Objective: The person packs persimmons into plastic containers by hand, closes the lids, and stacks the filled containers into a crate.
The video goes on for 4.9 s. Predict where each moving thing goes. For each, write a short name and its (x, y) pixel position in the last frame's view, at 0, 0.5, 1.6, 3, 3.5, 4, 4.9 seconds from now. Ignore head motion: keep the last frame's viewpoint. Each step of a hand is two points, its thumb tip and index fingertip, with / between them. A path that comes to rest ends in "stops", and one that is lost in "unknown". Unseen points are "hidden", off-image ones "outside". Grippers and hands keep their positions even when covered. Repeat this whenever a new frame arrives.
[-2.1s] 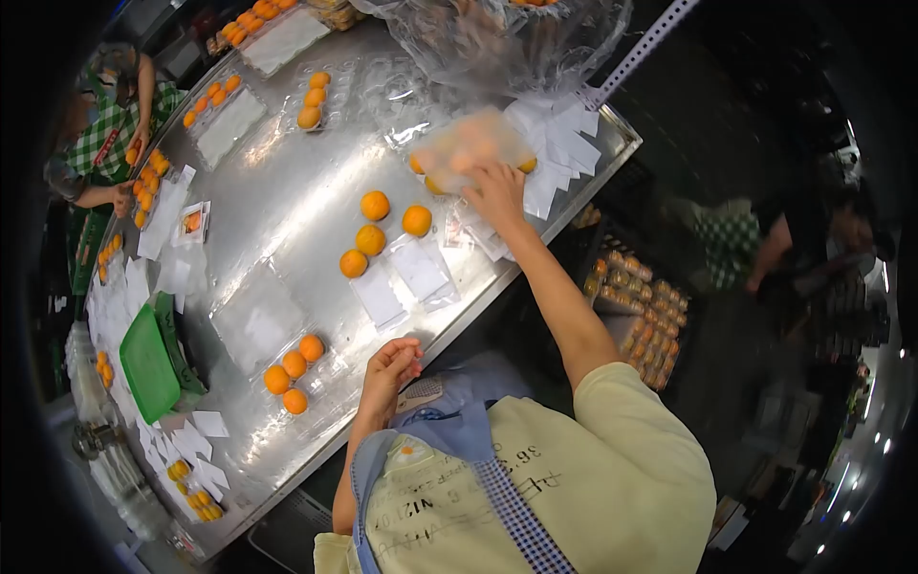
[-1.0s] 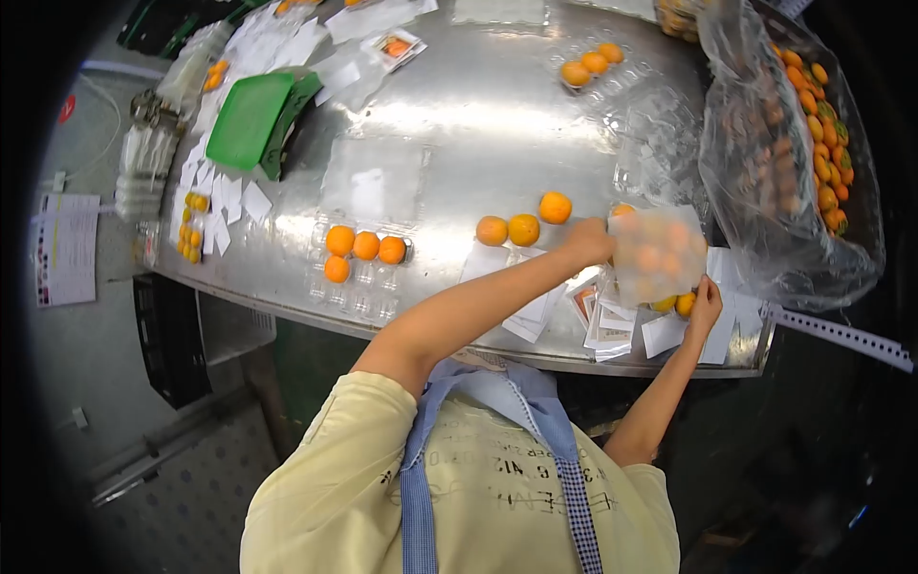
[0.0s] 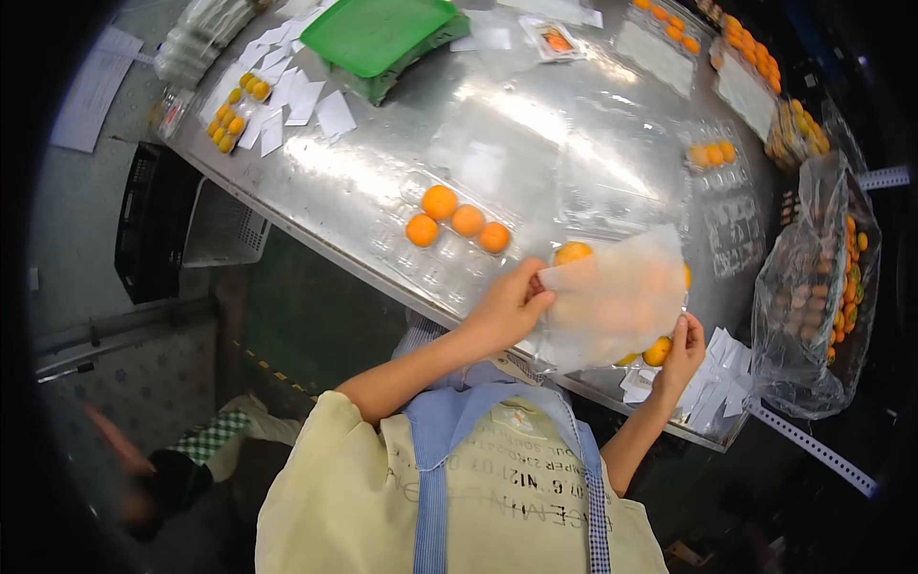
clear plastic tray of persimmons: (614, 306) (324, 199) (314, 164) stops
translucent white foam sheet: (612, 298) (373, 207) (341, 138) (295, 106) stops
large metal door: hidden hidden hidden (135, 414) (135, 414) (76, 400) (72, 383)
orange persimmon: (574, 257) (276, 202) (277, 178) stops
left hand: (552, 296)/(547, 280) (272, 231)/(274, 226) (275, 138)/(270, 133) (188, 312)/(183, 309) (129, 391)/(128, 398) (77, 372)/(73, 394) (71, 366)/(69, 376)
right hand: (683, 320)/(681, 315) (394, 156)/(403, 152) (358, 151)/(362, 143) (194, 240)/(188, 234) (99, 359)/(96, 358) (65, 386)/(61, 384) (68, 377)/(66, 376)

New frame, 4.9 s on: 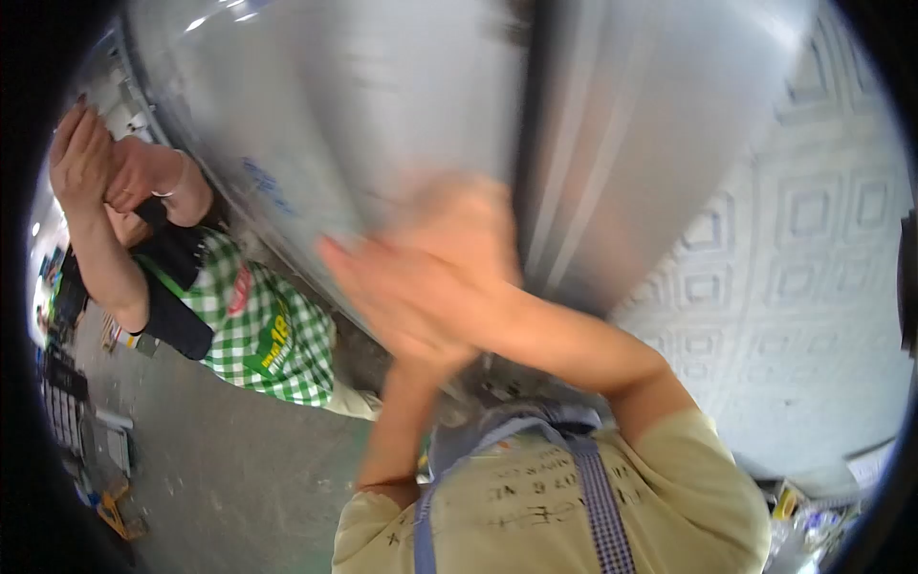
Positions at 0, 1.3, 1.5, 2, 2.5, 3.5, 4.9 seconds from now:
large metal door: (344, 179) (286, 316) hidden hidden hidden hidden hidden
left hand: (451, 262)/(379, 215) (533, 523)/(536, 520) outside unknown
right hand: (361, 265)/(366, 259) (557, 527)/(558, 520) outside unknown

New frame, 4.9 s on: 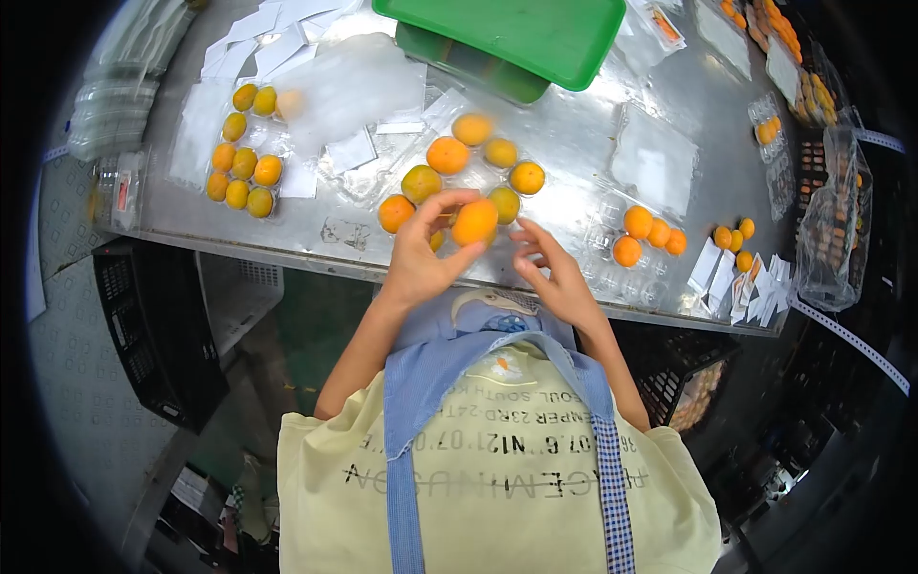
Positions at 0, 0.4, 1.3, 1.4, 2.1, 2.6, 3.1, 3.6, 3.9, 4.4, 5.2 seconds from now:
orange persimmon: (475, 221) (499, 236) (498, 223) (504, 228) (518, 220) (513, 250) (506, 250) (509, 232) (503, 218) stops
left hand: (483, 246)/(473, 196) (508, 268)/(499, 212) (499, 235)/(504, 223) (498, 231)/(506, 231) (515, 254)/(504, 202) (523, 279)/(524, 220) (513, 273)/(519, 220) (508, 255)/(510, 210) (504, 243)/(506, 198) (504, 245)/(507, 201) (496, 240)/(497, 209)
right hand: (514, 270)/(519, 226) (521, 222)/(491, 227) (528, 238)/(530, 194) (513, 259)/(518, 202) (525, 240)/(525, 200) (532, 216)/(513, 229) (508, 236)/(505, 229) (544, 206)/(507, 226) (540, 209)/(513, 209) (514, 225)/(511, 218) (499, 242)/(508, 199)

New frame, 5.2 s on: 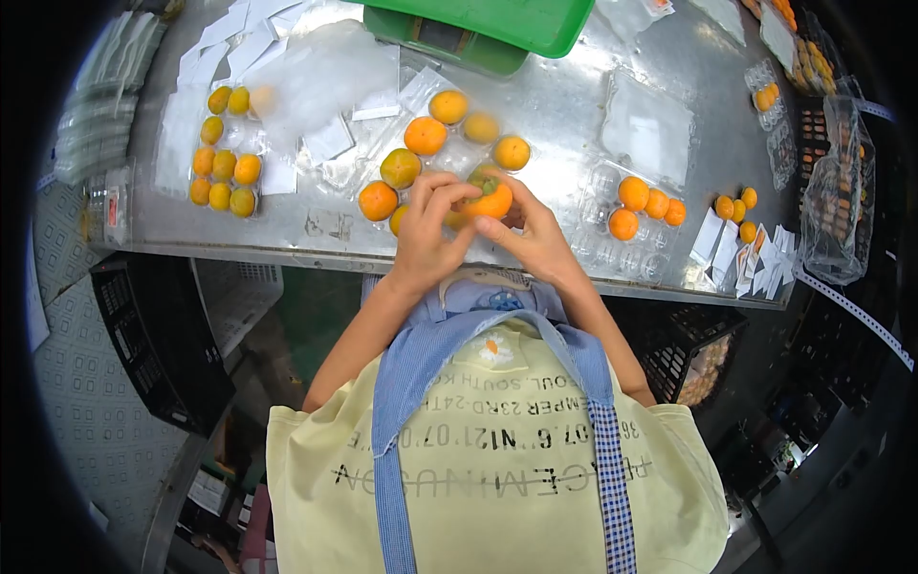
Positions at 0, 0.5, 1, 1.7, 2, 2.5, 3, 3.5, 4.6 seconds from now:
orange persimmon: (486, 199) (677, 183) hidden hidden hidden hidden hidden hidden hidden
orange persimmon: (429, 190) (429, 190) (429, 190) (431, 193) (431, 192) (451, 196) (577, 230) (591, 236) (597, 237)
left hand: (477, 221)/(474, 188) (470, 214)/(469, 190) (538, 238)/(538, 228) (415, 215)/(420, 182) (419, 215)/(440, 181) (469, 223)/(450, 175) (598, 262)/(594, 203) (608, 262)/(612, 208) (621, 259)/(608, 209)
right hand: (478, 222)/(488, 176) (694, 187)/(665, 174) (717, 195)/(707, 179) (582, 243)/(576, 223) (565, 262)/(559, 243) (585, 230)/(597, 210) (584, 239)/(583, 217) (623, 239)/(603, 218) (613, 265)/(626, 225)

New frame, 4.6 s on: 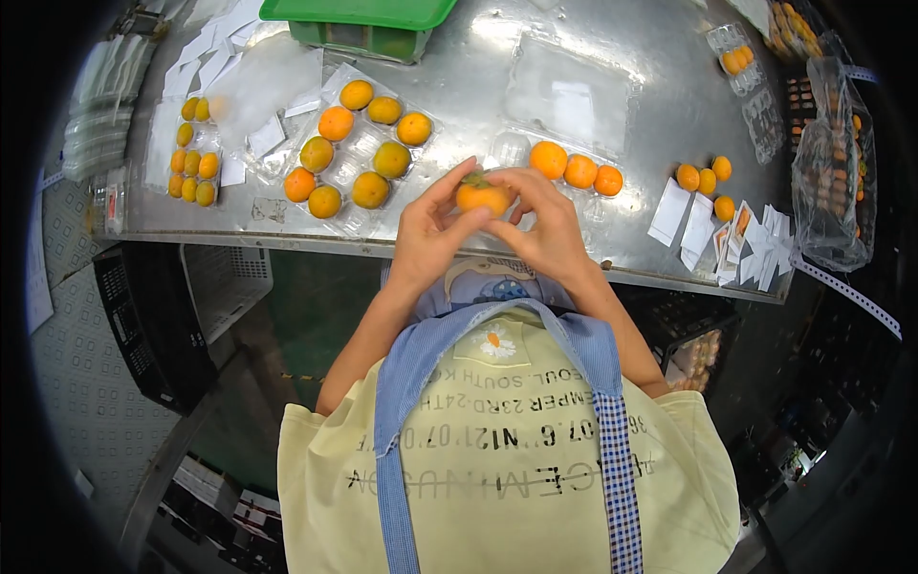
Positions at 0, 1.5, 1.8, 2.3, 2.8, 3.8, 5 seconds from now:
orange persimmon: (483, 198) (495, 199) (486, 194) (486, 197) (594, 220) (613, 216) hidden
left hand: (487, 212)/(475, 162) (490, 215)/(489, 170) (472, 199)/(479, 165) (477, 202)/(478, 178) (486, 214)/(489, 197) (495, 221)/(496, 207) (330, 213)/(318, 203)
right hand: (488, 223)/(494, 176) (517, 196)/(500, 184) (535, 180)/(504, 180) (499, 227)/(509, 172) (584, 238)/(603, 207) (605, 237)/(619, 208) (408, 176)/(402, 160)

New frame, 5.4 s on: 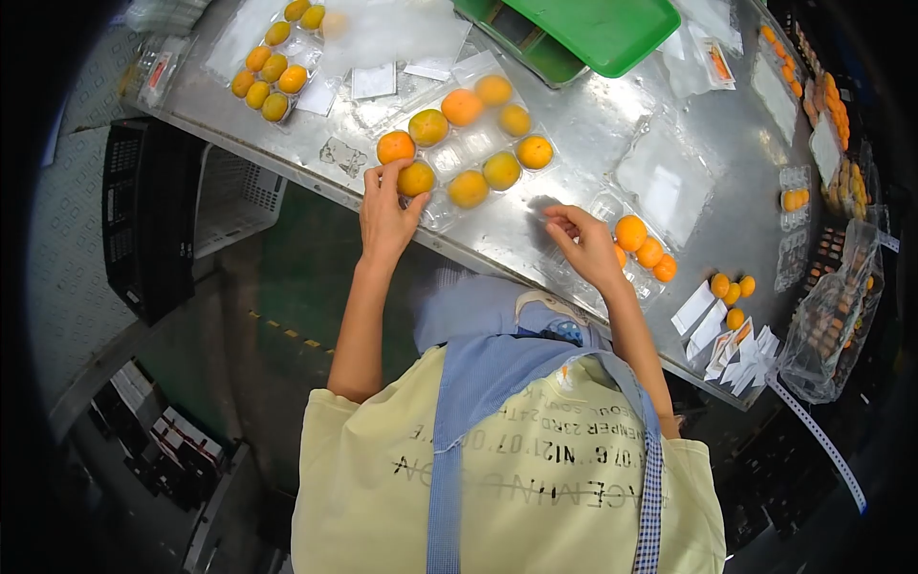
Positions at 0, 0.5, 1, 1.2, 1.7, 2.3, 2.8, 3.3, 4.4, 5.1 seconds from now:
orange persimmon: (396, 148) (396, 148) (398, 149) (397, 150) (384, 139) (401, 156) (415, 180) (445, 209) (546, 284) (554, 282)
orange persimmon: (462, 106) (462, 106) (462, 106) (462, 106) (462, 106) (459, 108) (454, 149) (485, 183) (580, 260) (589, 262)
left hand: (425, 198)/(409, 163) (425, 190)/(404, 165) (400, 165)/(380, 135) (399, 164)/(381, 132) (379, 153)/(370, 117) (377, 126)/(416, 128) (423, 133)/(450, 126) (462, 168)/(487, 163) (582, 254)/(587, 239) (591, 252)/(595, 242)
right hand: (552, 228)/(550, 213) (538, 232)/(536, 218) (498, 187)/(499, 166) (491, 184)/(492, 166) (485, 174)/(486, 161) (466, 118)/(452, 84) (444, 166)/(460, 120) (495, 192)/(505, 161) (585, 292)/(613, 253) (595, 291)/(618, 252)

